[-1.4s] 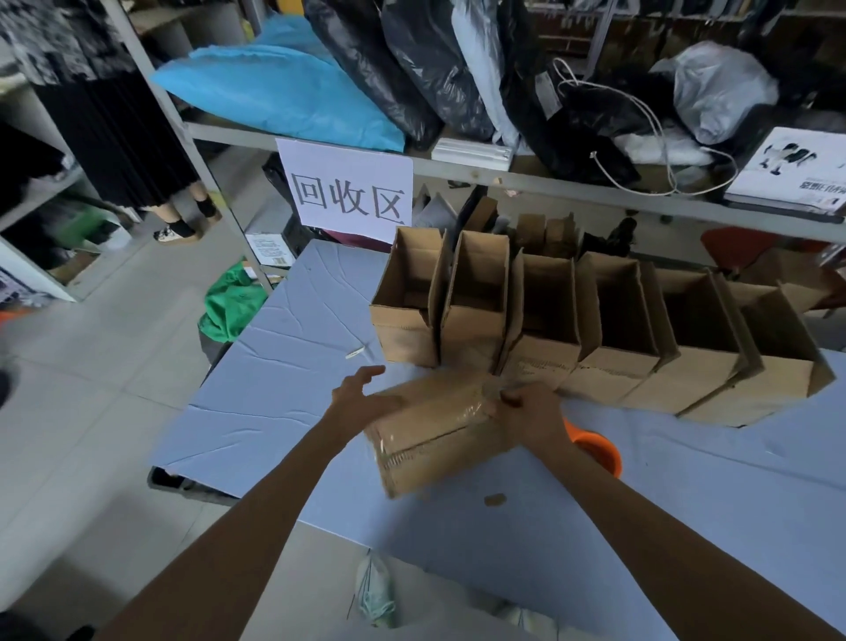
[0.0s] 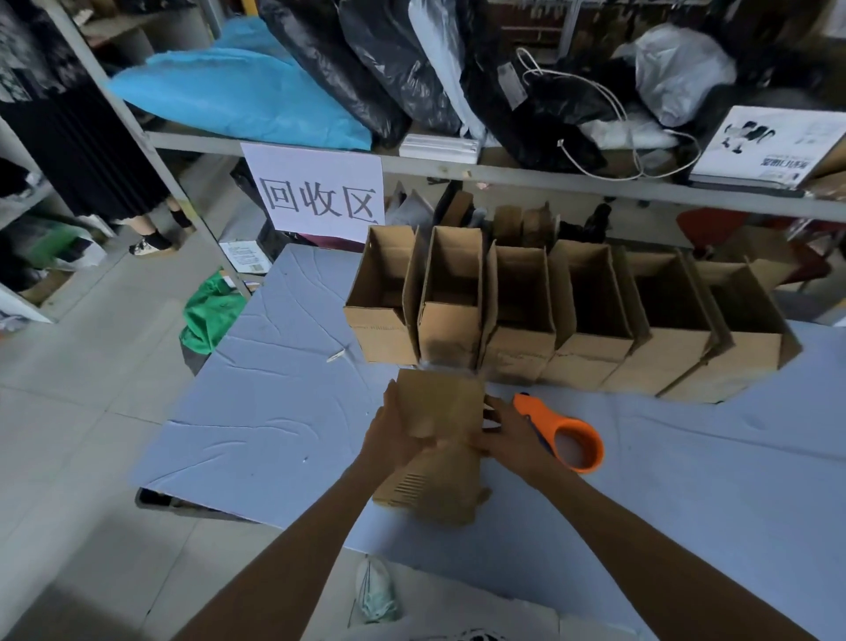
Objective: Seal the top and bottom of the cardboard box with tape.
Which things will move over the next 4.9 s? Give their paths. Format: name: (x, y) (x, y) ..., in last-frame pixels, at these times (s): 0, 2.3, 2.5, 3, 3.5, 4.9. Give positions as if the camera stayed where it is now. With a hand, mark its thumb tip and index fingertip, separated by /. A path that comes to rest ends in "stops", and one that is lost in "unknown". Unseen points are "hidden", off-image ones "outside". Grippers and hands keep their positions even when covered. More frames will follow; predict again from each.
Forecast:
closed brown cardboard box: (434, 447) (427, 472) stops
orange and blue tape dispenser: (560, 434) (521, 427) (525, 418) (520, 412) (543, 416) (547, 410)
left hand: (450, 437)/(395, 378) (460, 406)/(477, 405) (466, 403)/(477, 402) (457, 402)/(461, 403) (429, 386)/(426, 393) (446, 393)/(456, 392)
right hand: (462, 432)/(463, 398) (515, 468)/(527, 405) (516, 447)/(527, 399) (501, 430)/(512, 388) (524, 439)/(534, 398) (533, 430)/(544, 385)

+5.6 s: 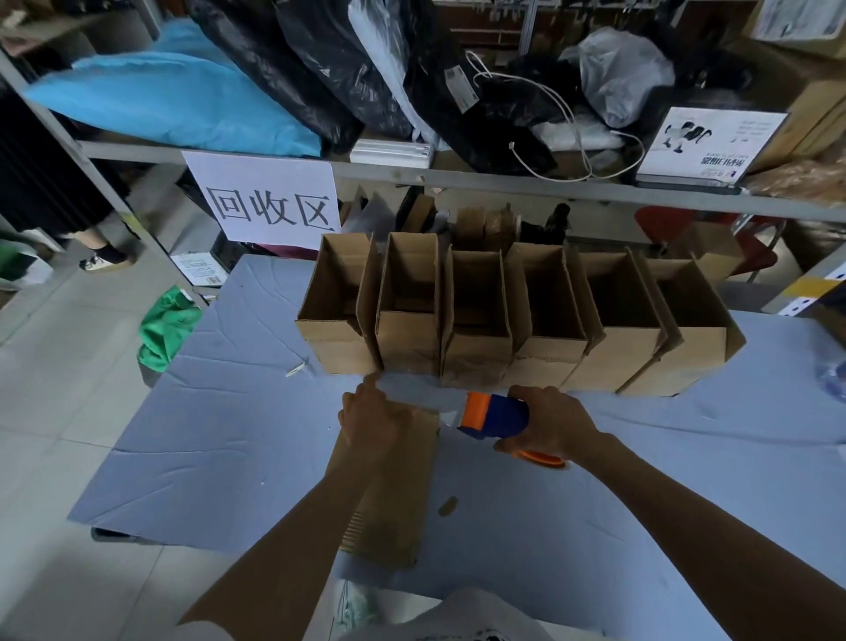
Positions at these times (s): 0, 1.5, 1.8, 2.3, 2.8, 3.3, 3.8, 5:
closed brown cardboard box: (389, 482) (346, 482) (345, 476) (360, 467) (363, 467) (364, 469) (364, 467) (372, 428)
orange and blue tape dispenser: (504, 420) (413, 406) (420, 409) (486, 445) (489, 449) (472, 431) (512, 431) (531, 434)
left hand: (397, 397)/(383, 378) (428, 456)/(377, 379) (416, 448)/(378, 375) (425, 440)/(379, 371) (428, 444)/(379, 374) (431, 450)/(377, 382) (428, 442)/(373, 383) (351, 358)/(351, 357)
right hand: (493, 443)/(502, 397) (387, 398)/(411, 370) (398, 405)/(427, 383) (457, 441)/(484, 426) (456, 452)/(485, 426) (465, 432)/(477, 409) (500, 444)/(502, 405) (420, 367)/(425, 362)

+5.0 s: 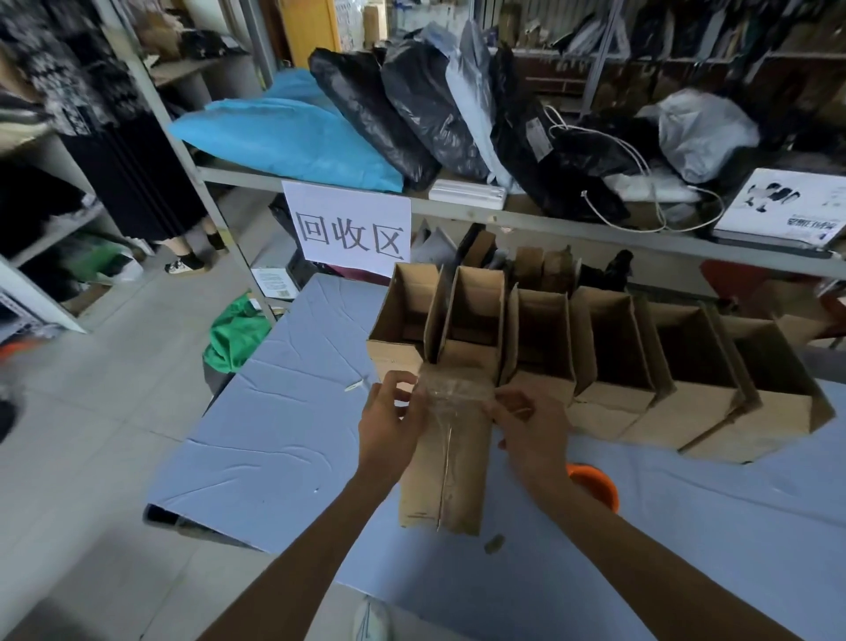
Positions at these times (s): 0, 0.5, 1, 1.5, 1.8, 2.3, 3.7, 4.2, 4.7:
closed brown cardboard box: (446, 452) (443, 454) (447, 453) (449, 451) (467, 446) (461, 450) (455, 453) (436, 456) (420, 460)
left hand: (422, 382)/(422, 381) (423, 393)/(418, 389) (417, 386)/(419, 394) (421, 382)/(402, 364) (454, 387)/(438, 374) (438, 390)/(433, 378) (434, 378)/(440, 378) (456, 403)/(439, 368) (444, 464)/(432, 372)
right hand: (488, 399)/(493, 394) (471, 401)/(470, 397) (483, 399)/(484, 404) (480, 394)/(490, 375) (464, 392)/(480, 387) (485, 405)/(477, 395) (467, 414)/(474, 381) (471, 395)/(477, 376) (469, 477)/(436, 401)

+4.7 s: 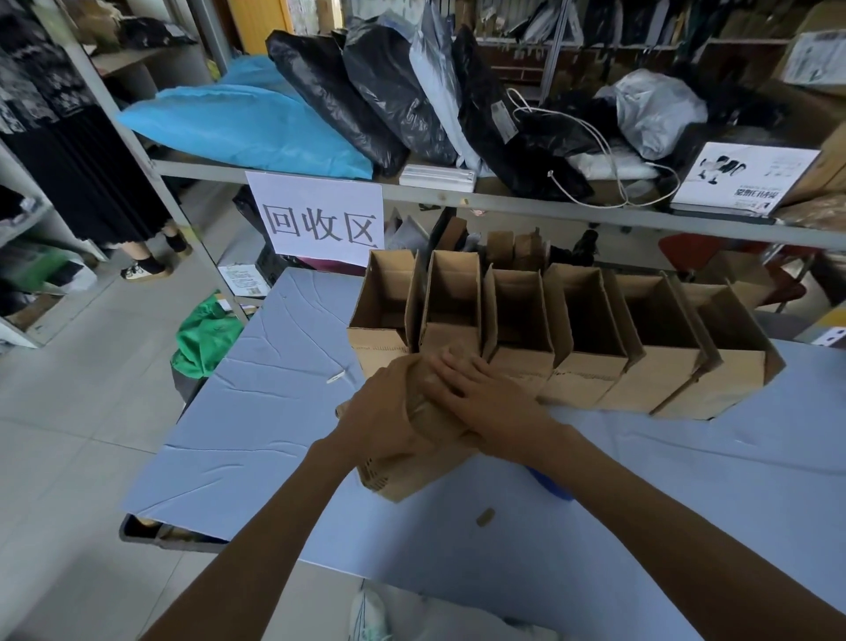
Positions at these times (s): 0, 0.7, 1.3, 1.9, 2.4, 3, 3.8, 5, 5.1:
closed brown cardboard box: (412, 436) (434, 449) (436, 466) (418, 475) (420, 481) stops
orange and blue tape dispenser: (553, 481) (553, 481) (553, 481) (550, 439) (552, 414) (544, 424) (553, 416) (554, 408) (576, 419)
left hand: (435, 441)/(417, 353) (433, 394)/(397, 378) (489, 452)/(437, 397) (470, 484)/(441, 412) (485, 447)/(497, 384) (464, 398)/(473, 400) (460, 409)/(471, 398) (441, 394)/(449, 400) (429, 397)/(441, 400)
right hand: (459, 451)/(423, 380) (458, 427)/(470, 405) (478, 481)/(472, 490) (545, 473)/(559, 457) (530, 452)/(545, 436) (524, 444)/(536, 397) (514, 455)/(531, 409) (527, 456)/(534, 408) (546, 463)/(553, 417)

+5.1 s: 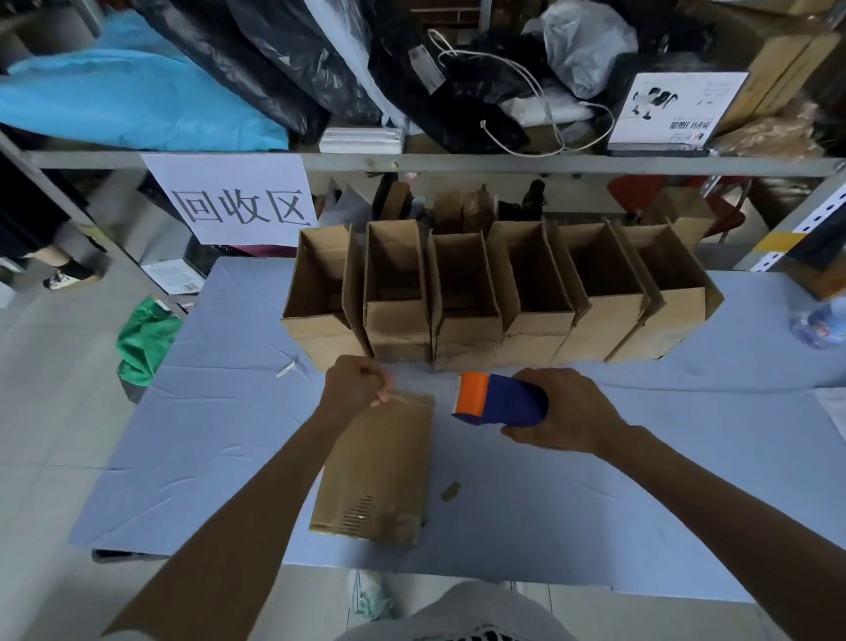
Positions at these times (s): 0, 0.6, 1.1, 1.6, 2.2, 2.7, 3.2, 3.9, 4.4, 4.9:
closed brown cardboard box: (375, 468) (375, 468) (375, 468) (375, 468) (375, 468) (375, 468) (373, 460) (391, 460) (393, 461) (373, 457)
orange and blue tape dispenser: (501, 400) (523, 395) (516, 394) (511, 393) (508, 393) (505, 394) (505, 398) (499, 393) (467, 388) (421, 381)
left hand: (378, 379)/(390, 381) (419, 379)/(417, 382) (415, 385)/(412, 401) (414, 382)/(410, 385) (429, 400)/(404, 377) (437, 403)/(391, 361) (442, 430)/(423, 389) (427, 428)/(401, 372) (407, 420)/(379, 372) (397, 431)/(368, 377)
right hand: (499, 430)/(503, 383) (520, 422)/(524, 376) (512, 419)/(516, 375) (505, 418)/(510, 373) (501, 418)/(506, 374) (499, 420)/(505, 375) (499, 421)/(506, 378) (490, 416)/(500, 370) (456, 409)/(465, 365) (404, 393)/(426, 356)

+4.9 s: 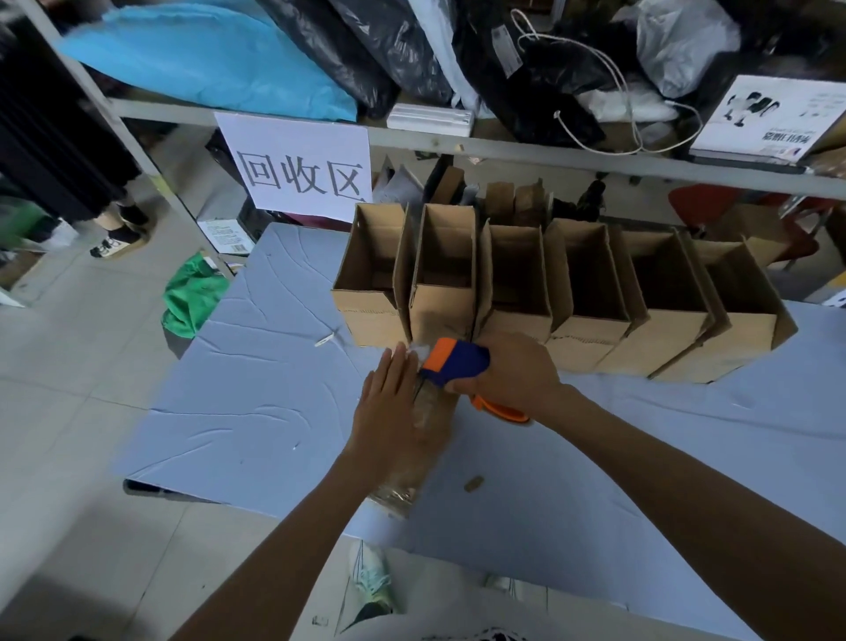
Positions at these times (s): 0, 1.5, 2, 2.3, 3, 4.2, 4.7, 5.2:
closed brown cardboard box: (403, 439) (400, 436) (399, 437) (402, 436) (393, 444) (387, 436) (385, 439) (396, 432)
orange and blue tape dispenser: (465, 371) (505, 405) (488, 393) (488, 382) (540, 404) (535, 419) stops
left hand: (431, 417)/(409, 360) (439, 434)/(413, 353) (442, 425)/(412, 352) (440, 427)/(411, 356) (440, 434)/(408, 365) (431, 419)/(405, 365) (431, 414)/(407, 364) (388, 372)/(365, 344)
right hand: (446, 381)/(471, 347) (486, 420)/(511, 385) (473, 398)/(492, 362) (475, 392)/(489, 355) (541, 437)/(537, 386) (456, 408)/(468, 402) (457, 389)/(458, 408) (439, 376)/(428, 395)

